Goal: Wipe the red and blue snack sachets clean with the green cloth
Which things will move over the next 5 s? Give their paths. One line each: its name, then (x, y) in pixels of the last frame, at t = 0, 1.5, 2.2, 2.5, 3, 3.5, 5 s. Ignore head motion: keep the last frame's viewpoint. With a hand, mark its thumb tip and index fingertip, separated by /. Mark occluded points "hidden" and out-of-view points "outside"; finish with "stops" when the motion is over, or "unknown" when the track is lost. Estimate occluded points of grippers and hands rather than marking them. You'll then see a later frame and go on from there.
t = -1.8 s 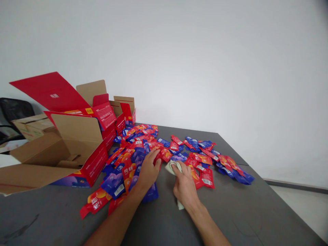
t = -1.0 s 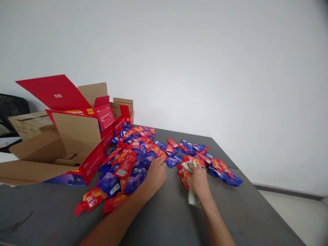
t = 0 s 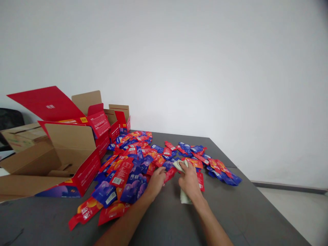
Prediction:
pale green cloth: (180, 167) (161, 180) (170, 172) (163, 177) (174, 169) (166, 177) (184, 170)
red snack sachet: (170, 175) (164, 166) (164, 170) (165, 166) (168, 175) (157, 162) (130, 165)
left hand: (203, 180)/(204, 172) (194, 166)/(197, 161) (198, 171)/(200, 166) (191, 165)/(198, 164) (198, 171)/(203, 169) (189, 166)/(189, 158) unknown
right hand: (222, 178)/(216, 164) (204, 196)/(189, 182) (208, 184)/(200, 173) (204, 192)/(191, 181) (213, 188)/(203, 174) (209, 192)/(196, 178) (224, 184)/(217, 170)

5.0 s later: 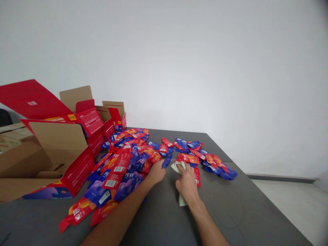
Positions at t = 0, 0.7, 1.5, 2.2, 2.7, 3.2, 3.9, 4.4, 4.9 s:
pale green cloth: (178, 167) (166, 169) (154, 179) (151, 183) (166, 170) (156, 178) (179, 171) (198, 172) (205, 175)
blue snack sachet: hidden (157, 179) (152, 169) (152, 169) (156, 181) (151, 172) (120, 155) (118, 162) (118, 162)
right hand: (220, 180)/(212, 167) (208, 184)/(199, 168) (197, 187)/(186, 178) (198, 193)/(183, 184) (207, 182)/(197, 171) (202, 188)/(188, 177) (220, 180)/(213, 168) (239, 181)/(234, 169) (246, 186)/(242, 173)

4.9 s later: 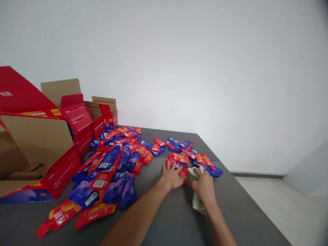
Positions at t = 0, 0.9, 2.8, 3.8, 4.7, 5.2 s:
pale green cloth: (196, 174) (171, 168) (143, 184) (151, 173) (165, 170) (162, 172)
blue snack sachet: (109, 160) (109, 160) (109, 160) (109, 160) (89, 166) (73, 170)
red snack sachet: (178, 159) (159, 175) (141, 170) (143, 177) (107, 153) (97, 162)
red snack sachet: (172, 165) hidden hidden hidden (146, 175) (146, 175)
red snack sachet: (184, 175) (158, 196) stops
left hand: (224, 180)/(219, 168) (190, 174)/(190, 176) (181, 165)/(184, 162) (182, 162)/(189, 166) (156, 161)/(160, 153) (179, 169)/(181, 164)
right hand: (235, 183)/(231, 171) (210, 175)/(206, 164) (190, 188)/(176, 180) (195, 186)/(182, 172) (206, 179)/(199, 168) (204, 181)/(197, 169)

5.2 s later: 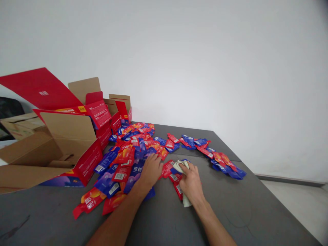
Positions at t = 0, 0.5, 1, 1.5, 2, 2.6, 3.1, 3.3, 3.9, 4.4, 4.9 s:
pale green cloth: (180, 167) (179, 167) (182, 162) (167, 172) (163, 176) (180, 165) (173, 168) (172, 169) (179, 168) (190, 165) (189, 165)
red snack sachet: (167, 169) (166, 168) (168, 168) (171, 162) (168, 161) (162, 163) (170, 174) (170, 173) (148, 152) (138, 155) (128, 157)
red snack sachet: (175, 178) (175, 178) (175, 178) (175, 178) (175, 178) (175, 178) (175, 178) (175, 178) (175, 178) (175, 178) (180, 173)
left hand: (197, 165)/(198, 160) (204, 179)/(210, 166) (201, 169)/(209, 158) (202, 160)/(208, 163) (197, 158)/(207, 158) (201, 164)/(202, 159) (200, 158)/(211, 161) (202, 159)/(212, 162) (189, 153)/(185, 143) (194, 162)/(195, 156) (215, 185)/(215, 179)
right hand: (223, 180)/(215, 166) (222, 180)/(214, 166) (222, 175)/(216, 161) (212, 187)/(198, 172) (208, 192)/(192, 179) (219, 175)/(212, 164) (216, 182)/(203, 171) (216, 183)/(203, 174) (222, 181)/(211, 168) (231, 179)/(225, 165) (230, 178)/(224, 164)

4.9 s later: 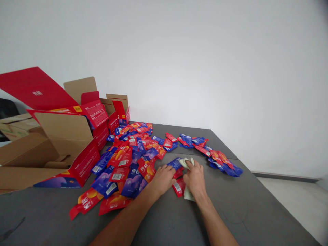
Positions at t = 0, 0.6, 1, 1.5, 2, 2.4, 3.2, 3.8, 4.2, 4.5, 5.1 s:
pale green cloth: (187, 164) (181, 160) (172, 163) (180, 162) (179, 162) (172, 167) (162, 175) (181, 164) (185, 163) (186, 161) (183, 159)
red snack sachet: (177, 173) (161, 162) (167, 169) (168, 173) (166, 168) (162, 164) (165, 163) (146, 153) (146, 163) stops
left hand: (212, 183)/(212, 178) (196, 160)/(202, 156) (201, 160)/(207, 162) (203, 165)/(209, 168) (203, 171)/(205, 162) (197, 159)/(198, 154) (200, 159)/(206, 160) (184, 156)/(185, 149) (203, 164)/(207, 160) (213, 169)/(215, 159) (204, 158)/(204, 164)
right hand: (227, 176)/(221, 163) (222, 170)/(216, 160) (214, 179)/(203, 166) (219, 177)/(211, 161) (219, 172)/(212, 160) (214, 176)/(204, 167) (210, 186)/(194, 176) (223, 175)/(215, 163) (226, 175)/(219, 162) (226, 174)/(220, 161) (225, 171)/(219, 158)

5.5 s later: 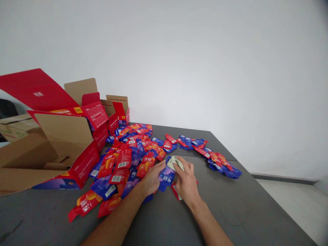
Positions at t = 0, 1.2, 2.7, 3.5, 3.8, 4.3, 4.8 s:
pale green cloth: (175, 164) (170, 170) (183, 165) (187, 164) (187, 165) (180, 162) (161, 178)
blue snack sachet: (167, 174) (161, 166) (149, 155) (145, 159) stops
red snack sachet: (177, 191) (177, 191) (177, 191) (186, 190) (184, 188) (167, 172) (164, 166)
left hand: (203, 165)/(206, 161) (198, 169)/(200, 157) (189, 159)/(188, 148) (225, 196)/(229, 190) (221, 198)/(226, 190) (203, 165)/(210, 161) (200, 162)/(205, 165)
right hand: (216, 178)/(206, 166) (212, 179)/(203, 168) (226, 175)/(215, 164) (229, 177)/(222, 164) (229, 177)/(221, 164) (223, 173)/(215, 160) (208, 190)/(192, 184)

